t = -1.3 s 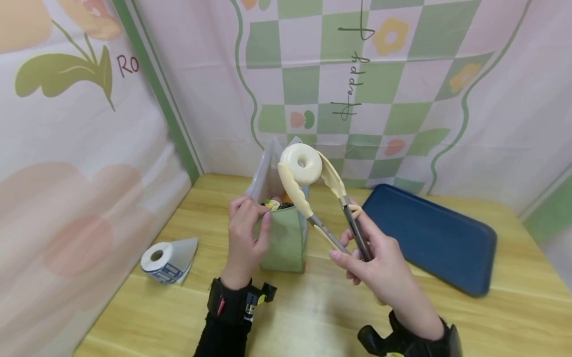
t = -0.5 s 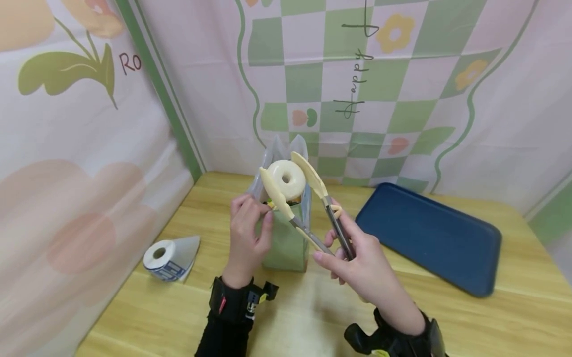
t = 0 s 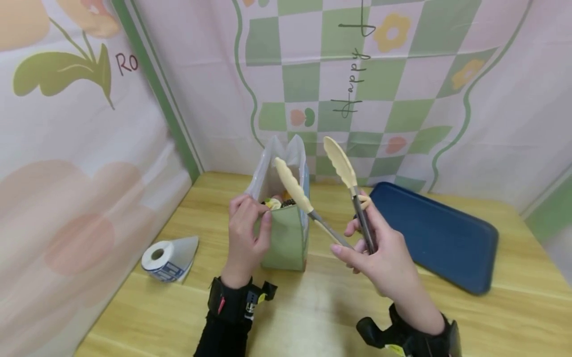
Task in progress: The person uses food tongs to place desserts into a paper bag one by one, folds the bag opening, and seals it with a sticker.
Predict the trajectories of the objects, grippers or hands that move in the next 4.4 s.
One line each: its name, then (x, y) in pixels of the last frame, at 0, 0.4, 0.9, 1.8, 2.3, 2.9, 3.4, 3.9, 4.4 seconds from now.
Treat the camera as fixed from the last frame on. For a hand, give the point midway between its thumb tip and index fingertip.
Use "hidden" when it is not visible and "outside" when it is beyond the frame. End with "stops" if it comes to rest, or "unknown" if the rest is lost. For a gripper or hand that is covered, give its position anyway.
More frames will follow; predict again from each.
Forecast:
cream-tipped food tongs: (334, 204) (366, 200) (396, 202) (448, 201) (486, 205) (508, 216) (511, 235) (514, 252) (516, 268)
right hand: (352, 218) (383, 213) (407, 217) (459, 212) (491, 219) (506, 236) unknown

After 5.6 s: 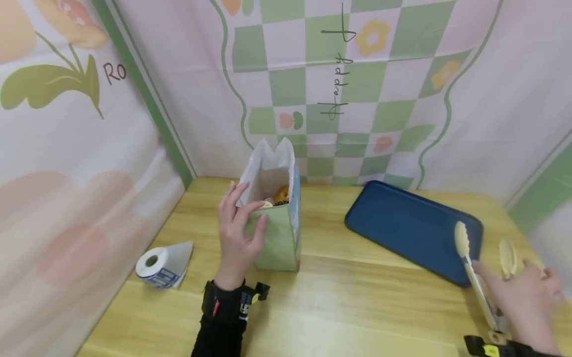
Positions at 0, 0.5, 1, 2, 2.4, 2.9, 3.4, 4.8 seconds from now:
landscape-print paper bag: (272, 211) (271, 212) (268, 212) (273, 213) (280, 213) (289, 215) (293, 219) (293, 223)
left hand: (273, 210) (256, 212) (285, 238) (289, 231) (278, 232) (270, 227) (265, 218) (256, 209)
right hand: (514, 267) (383, 196) (311, 172) (324, 173) (336, 180) (347, 195) (355, 209) (342, 194)

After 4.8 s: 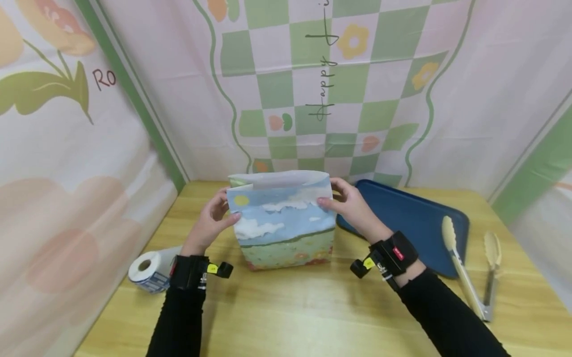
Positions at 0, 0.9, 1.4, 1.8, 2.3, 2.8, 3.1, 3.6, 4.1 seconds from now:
roll of blue stickers: (150, 272) (150, 272) (150, 272) (150, 272) (150, 272) (150, 272) (150, 272) (154, 271) (165, 274)
left hand: (247, 209) (245, 206) (252, 211) (249, 221) (264, 225) (249, 238) (185, 249) (158, 269) (172, 272)
right hand: (330, 192) (331, 198) (334, 201) (337, 205) (326, 216) (318, 231) (315, 242) (313, 256) (310, 252)

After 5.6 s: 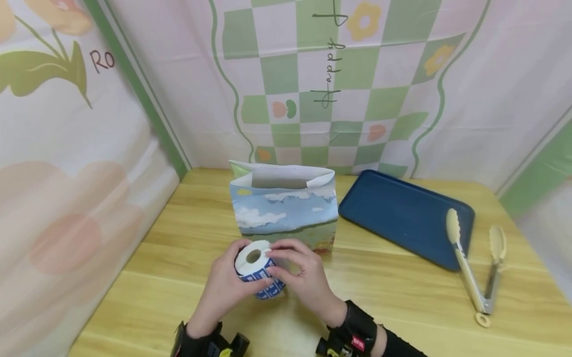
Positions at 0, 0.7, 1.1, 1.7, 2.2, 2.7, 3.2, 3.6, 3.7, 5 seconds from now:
roll of blue stickers: (259, 268) (259, 267) (260, 266) (256, 267) (255, 266) (254, 264) (251, 261) (250, 260) (249, 260) (156, 260)
blue rectangular sticker: hidden hidden hidden (268, 266) (268, 270) (269, 271) (269, 268) (269, 268) (268, 270) (355, 189)
left hand: (273, 264) (274, 262) (272, 259) (267, 256) (264, 255) (263, 251) (261, 249) (260, 250) (259, 250) (159, 254)
right hand: (277, 263) (281, 264) (281, 264) (281, 271) (282, 278) (282, 280) (281, 278) (280, 279) (279, 281) (371, 201)

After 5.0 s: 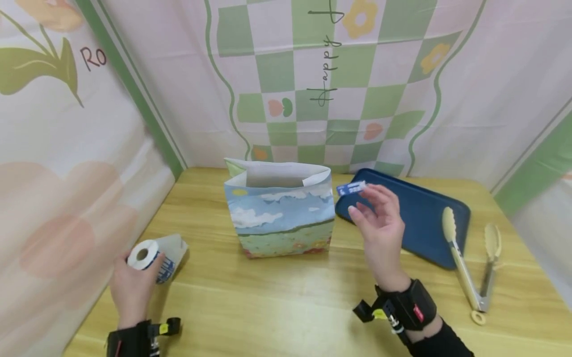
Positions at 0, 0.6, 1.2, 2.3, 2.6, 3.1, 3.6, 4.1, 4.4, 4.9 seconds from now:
landscape-print paper bag: (282, 210) (282, 210) (282, 214) (283, 221) stops
roll of blue stickers: (150, 262) (160, 253) (153, 256) stops
blue rectangular sticker: (351, 188) (353, 161) (321, 147) (313, 166) (316, 167) (317, 187) (285, 222) stops
left hand: (153, 255) (165, 232) (241, 183) (251, 208) (261, 218) stops
right hand: (368, 200) (367, 169) (333, 168) (332, 183) (330, 189) (330, 197) (297, 208) (293, 212) stops

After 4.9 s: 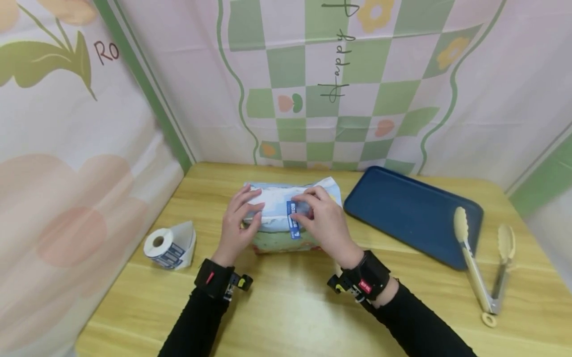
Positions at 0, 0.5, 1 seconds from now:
right hand: (301, 208) (302, 214) (299, 222)

